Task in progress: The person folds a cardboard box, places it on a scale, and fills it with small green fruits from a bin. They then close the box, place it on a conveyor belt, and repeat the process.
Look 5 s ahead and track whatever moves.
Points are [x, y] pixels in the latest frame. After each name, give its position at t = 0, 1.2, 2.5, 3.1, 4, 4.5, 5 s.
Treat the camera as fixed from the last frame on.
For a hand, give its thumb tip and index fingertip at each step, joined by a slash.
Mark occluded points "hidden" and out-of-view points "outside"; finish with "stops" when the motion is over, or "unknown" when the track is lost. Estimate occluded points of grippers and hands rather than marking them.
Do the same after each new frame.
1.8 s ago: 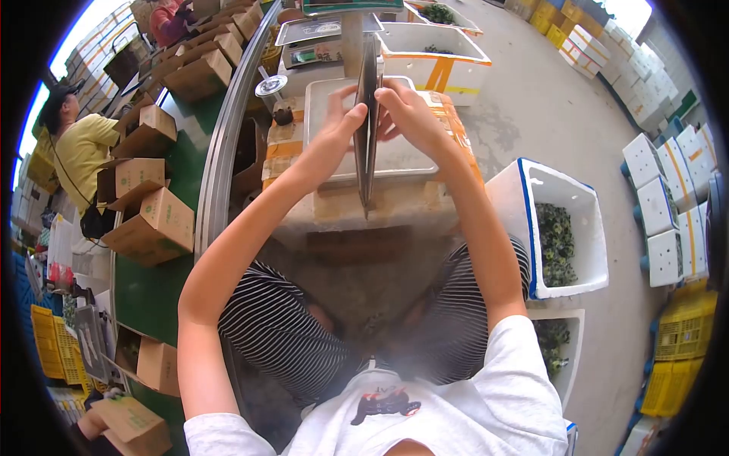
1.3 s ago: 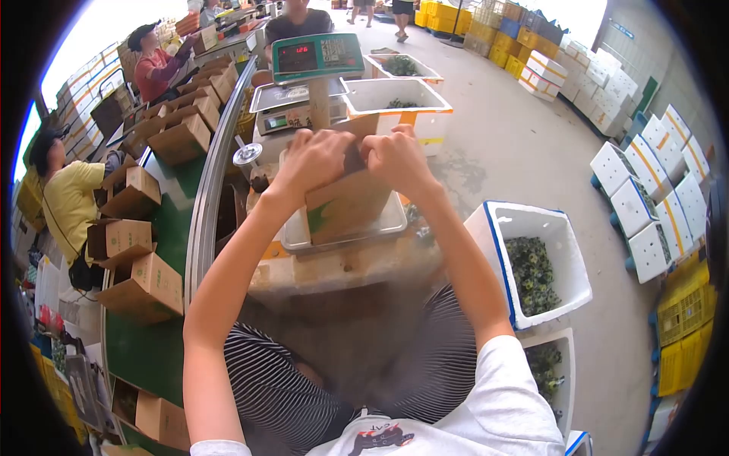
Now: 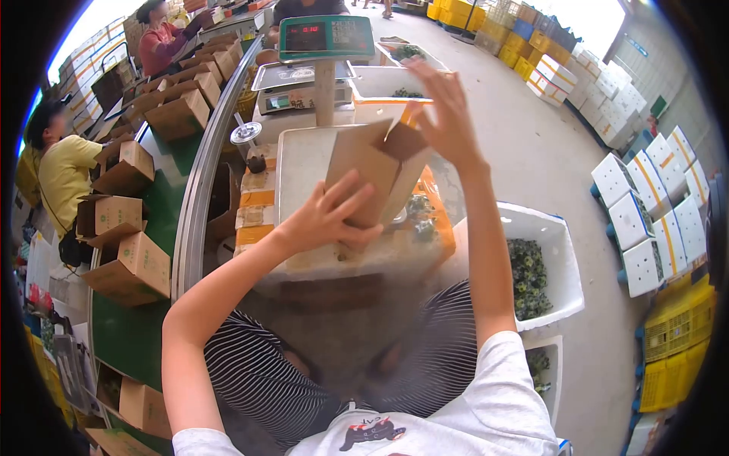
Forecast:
brown cardboard box with green print: [374, 177] [329, 164] [322, 153] [321, 158] [337, 162] [361, 172] [357, 165]
handful of wrapped green fruits: hidden hidden hidden hidden [528, 380] [400, 135] hidden
left hand: [347, 224]/[373, 218] [299, 179]/[301, 163] [297, 169]/[289, 152] [293, 169]/[288, 138] [301, 178]/[306, 159] [342, 204]/[304, 133] [334, 193]/[303, 126]
right hand: [412, 103]/[409, 66] [523, 389]/[544, 379] [507, 390]/[527, 377] [496, 382]/[506, 372] [537, 380]/[539, 375] [403, 149]/[401, 107] [481, 195]/[472, 168]

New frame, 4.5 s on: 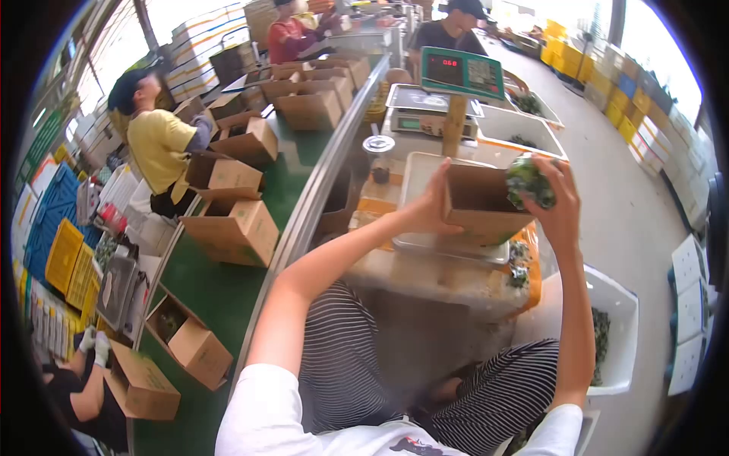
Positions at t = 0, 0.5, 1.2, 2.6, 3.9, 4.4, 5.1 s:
handful of wrapped green fruits: hidden hidden outside [564, 171] hidden hidden hidden
left hand: [460, 232]/[442, 160] [456, 220]/[440, 153] [460, 215]/[447, 151] [463, 207]/[444, 150] [468, 202]/[443, 142] [458, 217]/[439, 148] [460, 202]/[436, 143]
right hand: [527, 196]/[534, 159] [580, 251]/[578, 225] outside/[545, 451] [569, 177]/[573, 166] [516, 169]/[512, 153] [548, 166]/[537, 166] [564, 181]/[557, 175]

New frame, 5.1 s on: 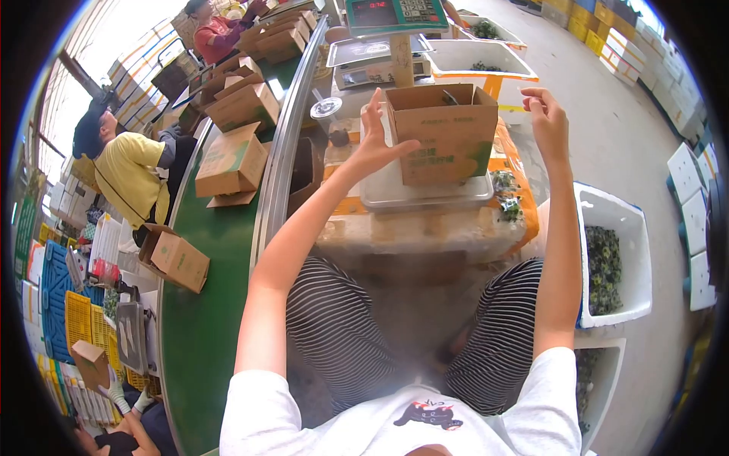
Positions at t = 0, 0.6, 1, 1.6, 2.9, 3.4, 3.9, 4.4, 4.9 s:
wrapped green fruit: hidden hidden hidden hidden hidden hidden [611, 190] [421, 95] hidden
left hand: [419, 146]/[378, 90] [401, 143]/[364, 94] [471, 368]/[480, 364] [474, 389]/[476, 384] [477, 347]/[476, 337] [488, 349]/[483, 337] [502, 354]/[486, 342] [494, 303]/[501, 299] [430, 195]/[426, 191]
right hand: [534, 98]/[524, 93] [605, 251]/[617, 240] [571, 301]/[576, 299] [576, 287]/[580, 286] [601, 270]/[594, 263] [582, 260]/[589, 243] [614, 189]/[617, 194] [420, 89]/[425, 84] [469, 69]/[461, 71]

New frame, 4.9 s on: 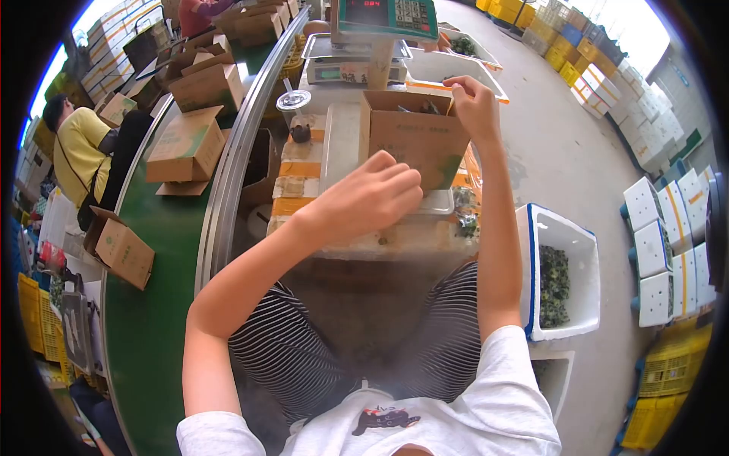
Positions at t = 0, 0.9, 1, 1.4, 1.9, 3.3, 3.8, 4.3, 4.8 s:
brown cardboard box with green print: [417, 141] [417, 141] [417, 141] [412, 153] [420, 160] [416, 146] stops
wrapped green fruit: hidden hidden hidden hidden hidden [603, 316] [408, 140] hidden hidden
left hand: [402, 208]/[400, 204] [393, 153]/[393, 131] [394, 142]/[382, 100] [396, 154]/[365, 88] [400, 179]/[375, 95] [385, 196]/[359, 98] [393, 199]/[370, 102] [382, 185]/[348, 100] [388, 161]/[344, 96]
right hand: [457, 85]/[448, 85] [466, 89]/[455, 81] [455, 86]/[443, 78] [409, 129]/[424, 96] [599, 189]/[604, 177] [609, 315]/[618, 306] [512, 167]/[507, 147] [558, 257]/[564, 254] [526, 270]/[536, 264]

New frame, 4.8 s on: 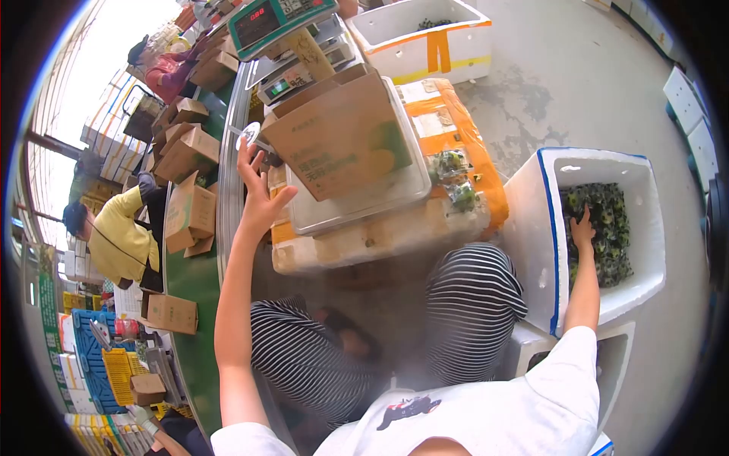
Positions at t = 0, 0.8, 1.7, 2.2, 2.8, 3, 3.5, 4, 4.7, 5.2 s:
brown cardboard box with green print: [339, 137] [339, 137] [339, 137] [339, 137] [341, 164] [338, 165] [336, 179] [309, 201] [309, 201] [321, 183]
wrapped green fruit: hidden hidden [609, 192] [583, 110] [302, 153] [297, 156] hidden hidden hidden hidden
left hand: [297, 189]/[243, 141] [277, 168]/[243, 131] [268, 173]/[242, 141] [298, 162]/[264, 131] [319, 210]/[272, 154] [316, 202]/[270, 147] [331, 218]/[276, 151] [311, 239]/[252, 154] [194, 210]/[214, 197] [307, 209]/[296, 190]
right hand: [573, 218]/[584, 208] [630, 193]/[623, 189] [622, 194]/[618, 189] [604, 101]/[586, 89] [283, 144]/[295, 130] [283, 143]/[294, 133] [279, 174]/[293, 168] [281, 135]/[302, 122] [427, 67]/[475, 44] [351, 137]/[397, 156]

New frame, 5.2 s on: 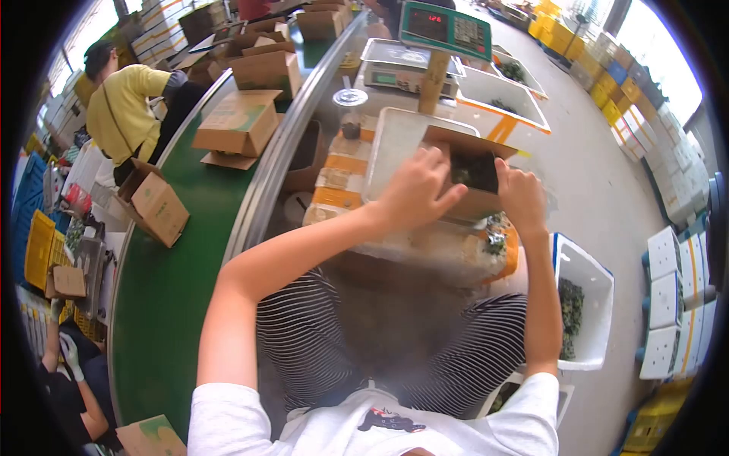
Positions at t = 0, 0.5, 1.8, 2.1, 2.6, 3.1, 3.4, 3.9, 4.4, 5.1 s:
brown cardboard box with green print: [469, 177] [461, 174] [377, 170] [191, 209] [192, 216] [187, 220] [189, 219] stops
left hand: [461, 188]/[443, 169] [462, 139]/[456, 113] [343, 133]/[354, 130] [151, 182]/[166, 174] [160, 185]/[168, 186] [151, 188]/[149, 189] [142, 187]/[144, 173] [356, 322]/[360, 315] [349, 270]/[385, 275] [458, 217]/[436, 217]
right hand: [498, 162]/[506, 191] [480, 140]/[492, 134] [510, 169]/[504, 156] [508, 166]/[499, 159] [493, 173]/[486, 165] [485, 183]/[477, 176] [432, 227]/[423, 229] [382, 302]/[389, 278] [384, 302]/[391, 282] [477, 269]/[480, 269]

